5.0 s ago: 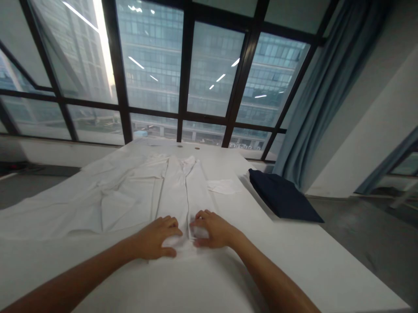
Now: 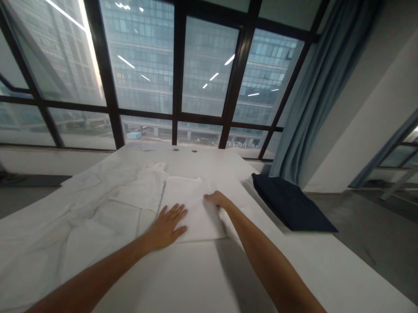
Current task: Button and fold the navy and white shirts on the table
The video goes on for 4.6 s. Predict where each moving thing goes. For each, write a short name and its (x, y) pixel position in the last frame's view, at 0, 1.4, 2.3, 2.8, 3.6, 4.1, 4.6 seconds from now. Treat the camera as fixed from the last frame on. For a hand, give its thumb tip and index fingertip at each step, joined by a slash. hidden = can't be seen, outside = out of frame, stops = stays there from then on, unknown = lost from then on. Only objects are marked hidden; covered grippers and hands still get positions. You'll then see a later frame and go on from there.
white shirt (folded into a rectangle): (191, 209) (301, 211) stops
white long-sleeved collared shirt: (104, 217) (126, 214) (207, 222) (191, 226) (190, 211) (185, 206) (182, 228)
left hand: (186, 228)/(188, 212) (173, 218)/(176, 211) (185, 197)/(187, 199) (148, 192)/(147, 194) (159, 191)/(156, 184) (168, 184)/(165, 187) (160, 217)/(157, 222)
right hand: (203, 195)/(208, 198) (239, 212)/(233, 201) (295, 163)/(295, 167) (208, 218)/(207, 203) (198, 200)/(205, 189) (194, 186)/(198, 183) (217, 224)/(218, 219)

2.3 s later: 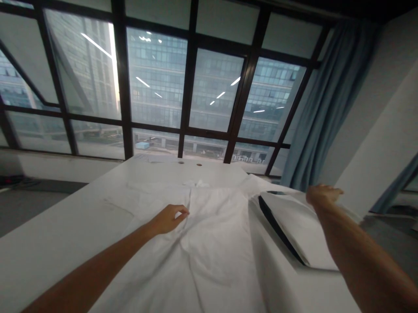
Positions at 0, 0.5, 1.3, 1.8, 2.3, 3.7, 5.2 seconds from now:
white long-sleeved collared shirt: (209, 243) (192, 247) (192, 231) (187, 227) (184, 245) (188, 245) (190, 238)
left hand: (187, 214)/(190, 216) (151, 206)/(149, 207) (162, 205)/(159, 197) (172, 198)/(169, 201) (161, 234)/(158, 239) (165, 233)/(166, 231) (183, 196)/(183, 194)
right hand: (303, 184)/(303, 188) (210, 239)/(210, 221) (201, 217)/(209, 206) (197, 201)/(202, 198) (219, 247)/(221, 241) (209, 218)/(214, 221) (193, 196)/(194, 193)

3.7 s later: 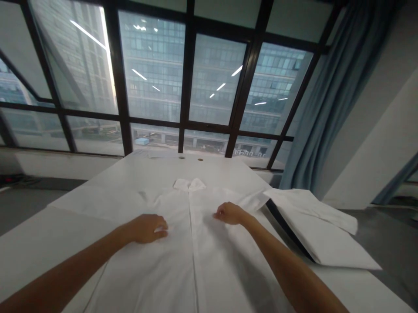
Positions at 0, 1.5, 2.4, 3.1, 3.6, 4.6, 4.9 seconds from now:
left hand: (167, 230)/(168, 228) (186, 192)/(185, 190) (185, 201)/(184, 195) (188, 196)/(187, 198) (177, 188)/(176, 187) (199, 193)/(200, 194) (197, 187)/(196, 190)
right hand: (213, 214)/(218, 217) (196, 191)/(196, 188) (204, 187)/(204, 186) (204, 184)/(204, 184) (212, 205)/(217, 204) (211, 196)/(211, 196) (213, 198)/(212, 197)

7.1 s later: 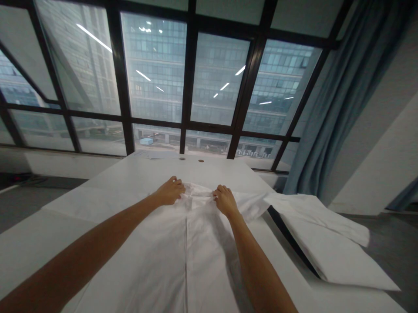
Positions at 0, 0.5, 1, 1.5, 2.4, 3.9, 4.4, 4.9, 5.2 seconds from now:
white long-sleeved collared shirt: (187, 250) (187, 236) (190, 244) (190, 244) (189, 236) (190, 242) (191, 248) (192, 245) (191, 243)
left hand: (180, 196)/(182, 195) (178, 183)/(181, 182) (161, 195)/(162, 190) (142, 195)/(140, 188) (206, 177)/(204, 182) (97, 195)/(88, 193) (183, 216)/(182, 218) (192, 214)/(187, 218) (189, 213)/(186, 221)
right hand: (216, 197)/(213, 196) (211, 182)/(209, 184) (215, 200)/(215, 196) (222, 198)/(230, 193) (206, 185)/(207, 185) (219, 206)/(226, 201) (185, 218)/(193, 216) (193, 215)/(192, 221) (190, 215)/(190, 220)

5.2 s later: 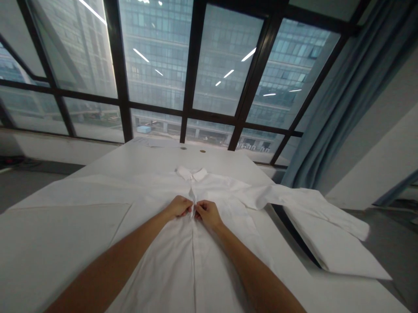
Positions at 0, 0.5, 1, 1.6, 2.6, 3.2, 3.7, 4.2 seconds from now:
white long-sleeved collared shirt: (194, 233) (193, 238) (194, 239) (195, 240) (188, 234) (192, 243) stops
left hand: (193, 204)/(190, 212) (194, 206)/(191, 213) (194, 204)/(191, 215) (192, 205)/(192, 211) (185, 228)/(184, 230) (197, 268)/(186, 277) (199, 261)/(187, 269) (199, 253)/(188, 268)
right hand: (194, 206)/(194, 211) (195, 206)/(196, 210) (196, 207)/(195, 210) (197, 207)/(196, 213) (188, 243)/(195, 247) (199, 267)/(201, 275) (195, 262)/(194, 270) (191, 264)/(195, 268)

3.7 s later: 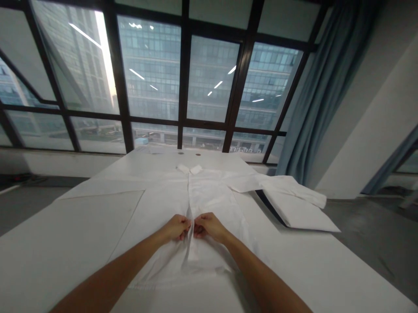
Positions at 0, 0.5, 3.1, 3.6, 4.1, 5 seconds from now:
white long-sleeved collared shirt: (191, 217) (190, 218) (196, 216) (197, 217) (201, 214) (195, 211)
left hand: (197, 221)/(188, 229) (196, 217)/(190, 229) (174, 178)/(187, 190) (195, 193)/(193, 189) (190, 197)/(193, 183) (184, 216)/(191, 210)
right hand: (194, 223)/(193, 228) (191, 224)/(194, 228) (209, 194)/(206, 181) (205, 224)/(203, 224) (226, 192)/(225, 188) (222, 187)/(223, 185)

